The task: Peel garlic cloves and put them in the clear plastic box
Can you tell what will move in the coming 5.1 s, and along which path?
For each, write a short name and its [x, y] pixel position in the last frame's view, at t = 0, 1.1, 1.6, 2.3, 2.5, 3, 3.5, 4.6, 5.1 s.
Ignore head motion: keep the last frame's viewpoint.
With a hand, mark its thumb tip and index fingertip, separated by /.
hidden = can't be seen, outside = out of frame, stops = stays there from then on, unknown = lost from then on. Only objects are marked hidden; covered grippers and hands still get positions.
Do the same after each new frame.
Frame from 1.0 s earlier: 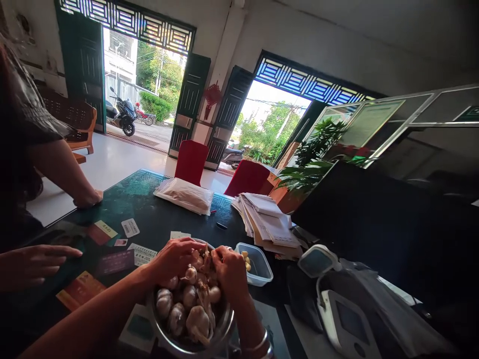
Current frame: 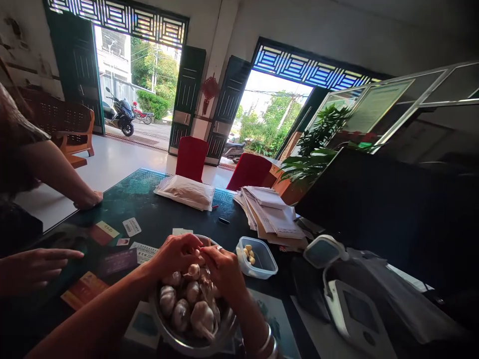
left hand: [196, 257]/[200, 249] [198, 256]/[205, 241] [194, 257]/[203, 248] [198, 250]/[206, 239] [196, 244]/[200, 242] [197, 253]/[197, 247] [195, 255]/[198, 249] [194, 253]/[200, 239] [194, 247]/[200, 243]
right hand: [205, 252]/[198, 251] [205, 250]/[199, 254] [204, 254]/[200, 261] [210, 249]/[206, 255] [204, 251]/[202, 256] [206, 253]/[198, 252] [206, 254]/[201, 258] [212, 252]/[208, 257] [221, 256]/[217, 262]

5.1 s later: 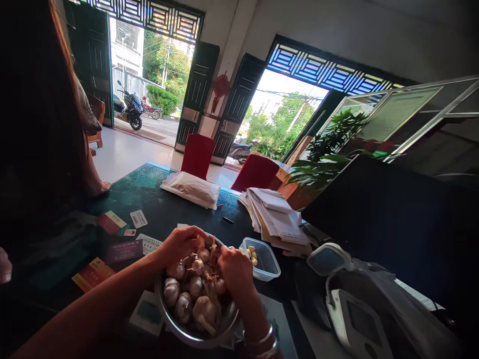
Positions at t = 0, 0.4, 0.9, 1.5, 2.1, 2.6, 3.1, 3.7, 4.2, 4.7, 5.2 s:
garlic clove: [204, 241] [204, 242] [204, 246] [207, 246] [207, 247] [230, 240] [254, 252] hidden hidden hidden hidden
left hand: [200, 242]/[206, 239] [203, 246]/[205, 243] [203, 250]/[203, 247] [204, 248]/[202, 248] [197, 245]/[202, 251] [201, 240]/[192, 248] [200, 237]/[193, 244] [196, 238]/[202, 233] [197, 246]/[205, 246] [198, 253]/[207, 252] [197, 262]/[206, 244]
right hand: [225, 254]/[221, 259] [222, 255]/[218, 261] [207, 251]/[203, 247] [207, 250]/[207, 245] [205, 251]/[205, 250] [230, 238]/[231, 237] [260, 246]/[256, 246] [205, 260]/[200, 262] [213, 265]/[211, 267] [197, 263]/[200, 268] [216, 260]/[207, 258]

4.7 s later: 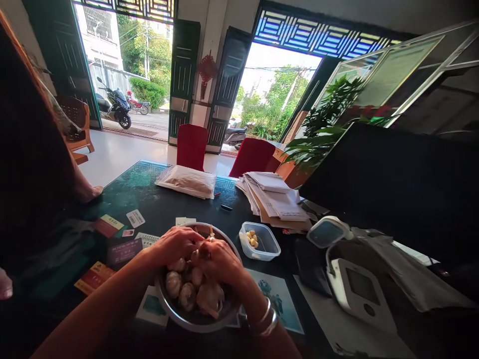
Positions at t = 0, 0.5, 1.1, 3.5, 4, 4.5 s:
left hand: [196, 245]/[205, 243] [195, 254]/[204, 235] [194, 244]/[201, 240] [193, 260]/[193, 253] [194, 247]/[195, 250] [199, 244]/[195, 252]
right hand: [196, 255]/[199, 259] [214, 249]/[205, 249] [206, 246]/[198, 247] [205, 263]/[199, 261] [199, 256]/[199, 249] [196, 257]/[199, 250]

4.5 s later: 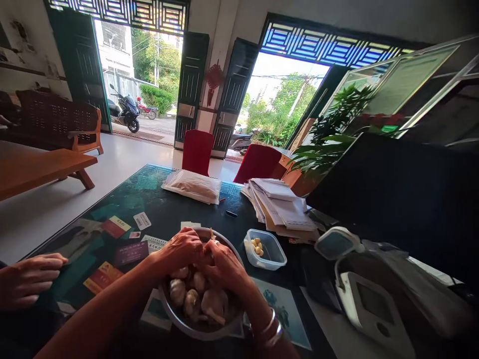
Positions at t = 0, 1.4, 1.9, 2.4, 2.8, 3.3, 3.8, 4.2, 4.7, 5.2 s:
left hand: [205, 249]/[201, 257] [200, 254]/[204, 256] [196, 250]/[198, 257] [200, 248]/[201, 252] [205, 257]/[202, 250] [205, 253]/[202, 256] [204, 250]/[203, 248] stops
right hand: [201, 262]/[204, 256] [201, 262]/[208, 258] [200, 258]/[208, 257] [205, 254]/[210, 254] [206, 254]/[208, 253] [205, 251]/[208, 255] [206, 249]/[208, 251] [199, 268]/[198, 254] [207, 250]/[203, 249] [207, 250]/[202, 250]

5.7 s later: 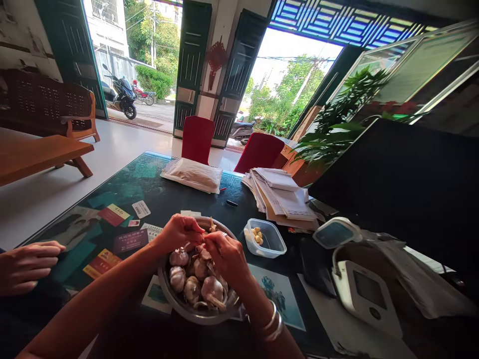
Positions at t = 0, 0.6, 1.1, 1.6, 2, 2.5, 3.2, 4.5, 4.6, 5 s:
left hand: [206, 239]/[203, 236] [207, 240]/[205, 237] [209, 246]/[209, 239] [208, 245]/[209, 229] [205, 242]/[209, 224] [208, 250]/[215, 229] [206, 237]/[205, 229] [205, 241]/[211, 229] [206, 243]/[211, 229] [203, 249]/[215, 227]
right hand: [209, 240]/[203, 243] [209, 242]/[206, 244] [215, 237]/[212, 241] [209, 238]/[205, 235] [209, 240]/[202, 239] [218, 231]/[214, 236] [209, 238]/[205, 238] [213, 237]/[210, 244] [214, 237]/[211, 243] [219, 236]/[215, 242]

